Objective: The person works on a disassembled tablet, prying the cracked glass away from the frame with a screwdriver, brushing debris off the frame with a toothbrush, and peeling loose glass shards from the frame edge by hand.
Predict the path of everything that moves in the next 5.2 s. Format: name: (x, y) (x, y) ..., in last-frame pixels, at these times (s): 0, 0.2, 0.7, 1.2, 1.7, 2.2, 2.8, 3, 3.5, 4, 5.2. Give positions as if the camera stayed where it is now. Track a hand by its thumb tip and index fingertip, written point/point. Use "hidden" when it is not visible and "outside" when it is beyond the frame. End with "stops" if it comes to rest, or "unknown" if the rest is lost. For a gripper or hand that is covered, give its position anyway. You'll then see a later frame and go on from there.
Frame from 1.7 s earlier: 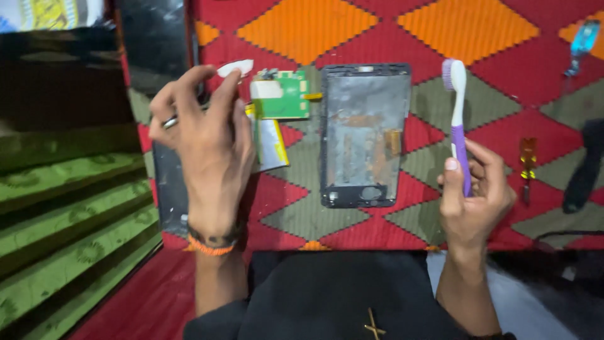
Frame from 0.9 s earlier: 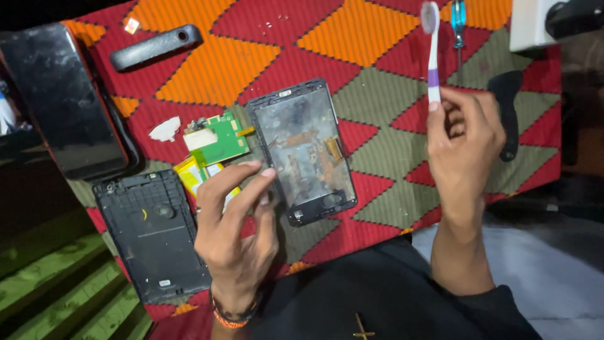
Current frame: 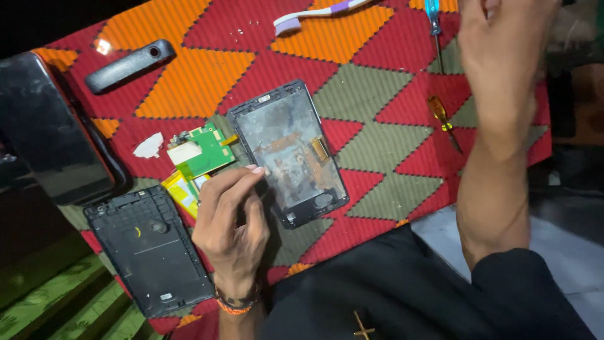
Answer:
yellow-handled screwdriver: (444, 122) (444, 122) (437, 130) (405, 150) (369, 172) (363, 171) (364, 171) (364, 171) (377, 162) (414, 134) (409, 114)
left hand: (253, 191)/(258, 173) (256, 192)/(260, 172) (237, 202)/(241, 183) (270, 196)/(269, 179) (357, 203)/(350, 189) (355, 201)/(345, 192) (350, 202)/(345, 188) (349, 202)/(344, 189) (346, 207)/(336, 188) (315, 199)/(311, 184) (233, 189)/(241, 147)
right hand: outside (437, 8)/(457, 11) (428, 119)/(440, 95) (406, 143)/(409, 102) (380, 171)/(384, 137) (372, 175)/(378, 140) (374, 174)/(379, 139) (374, 174)/(380, 139) (384, 159)/(388, 123) (418, 130)/(432, 98) (373, 99)/(364, 69)

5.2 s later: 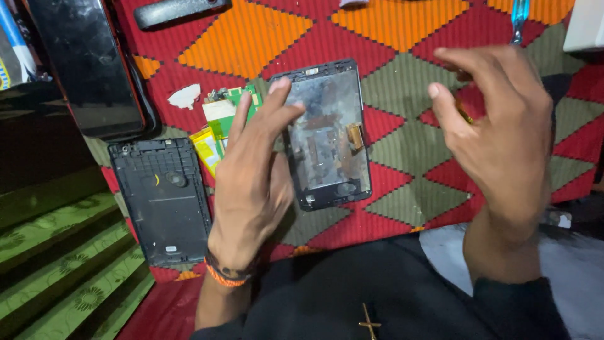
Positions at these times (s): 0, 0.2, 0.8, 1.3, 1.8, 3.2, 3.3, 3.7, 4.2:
left hand: (275, 151)/(298, 108) (281, 127)/(301, 90) (294, 125)/(298, 95) (326, 127)/(330, 82) (329, 123)/(327, 80) (329, 128)/(337, 79) stops
right hand: (441, 88)/(443, 52) (405, 70)/(402, 50) (374, 83)/(364, 74) (371, 82)/(362, 74) (371, 89)/(361, 74) (368, 86)/(357, 69) stops

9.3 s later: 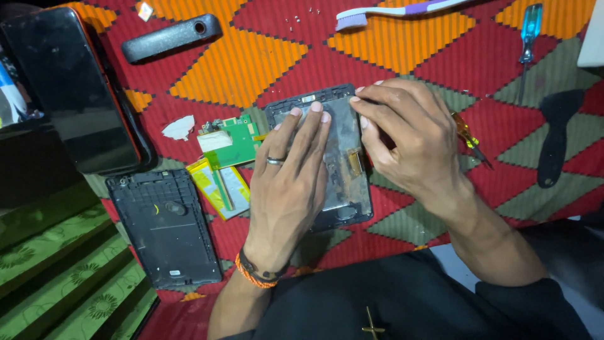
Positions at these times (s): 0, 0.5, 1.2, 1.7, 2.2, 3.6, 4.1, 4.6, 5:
yellow-handled screwdriver: (470, 140) (470, 140) (470, 140) (470, 140) (470, 140) (470, 140) (470, 140) (470, 140) (476, 172)
left hand: (321, 159)/(326, 115) (321, 160)/(326, 116) (309, 213)/(294, 159) (308, 214)/(303, 173) (308, 231)/(310, 213) (157, 263)/(133, 252) (164, 235)/(153, 226) (267, 240)/(264, 232) (321, 243)/(319, 222)
right hand: (367, 116)/(355, 103) (366, 116)/(354, 104) (360, 116)/(349, 108) (357, 122)/(346, 111) (354, 119)/(343, 112) unknown

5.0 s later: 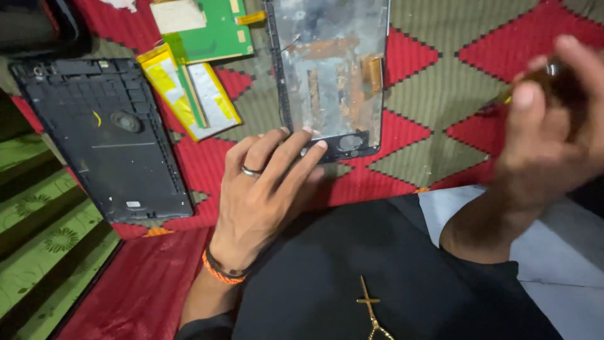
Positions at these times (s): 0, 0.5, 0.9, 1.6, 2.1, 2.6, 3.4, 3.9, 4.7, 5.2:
yellow-handled screwdriver: (514, 94) (389, 178) (379, 177) (367, 179) (367, 176) (365, 180) (365, 186) (367, 187) (371, 178) (376, 179)
left hand: (318, 168)/(321, 139) (323, 160)/(322, 133) (322, 159)/(321, 135) (321, 156)/(319, 131) (319, 157)/(319, 131) (319, 155)/(318, 131) (322, 156)/(324, 133) (324, 157)/(324, 134) stops
right hand: (520, 86)/(554, 55) (396, 193)/(415, 180) (384, 188)/(402, 178) (362, 199)/(394, 193) (375, 180)/(387, 205) (373, 196)/(383, 211) (367, 210)/(380, 227) (362, 213)/(375, 225) (377, 198)/(382, 218) (385, 208)/(393, 205)

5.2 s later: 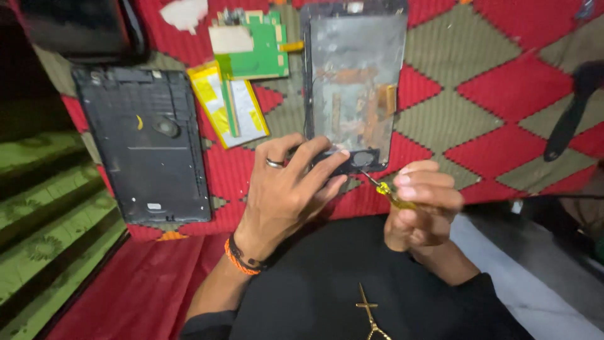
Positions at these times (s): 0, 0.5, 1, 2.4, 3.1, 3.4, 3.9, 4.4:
yellow-handled screwdriver: (388, 192) (389, 195) (382, 198) (385, 198) (425, 205) (447, 192) (404, 181) (408, 172)
black plastic tablet speaker strip: (350, 160) (350, 160) (350, 160) (350, 160) (347, 173) (346, 176) (347, 177) (343, 174)
left hand: (341, 175)/(343, 150) (340, 178)/(344, 153) (341, 178)/(341, 155) (341, 178)/(339, 152) (344, 183)/(342, 157) (346, 188)/(340, 159) (347, 192)/(347, 167) (355, 184)/(354, 171)
right hand: (395, 218)/(403, 215) (379, 207)/(397, 217) (387, 218)/(398, 218) (391, 215)/(403, 230) (445, 225)/(469, 225) (471, 186)/(476, 174) (371, 176)/(378, 167) (382, 176)/(385, 150)

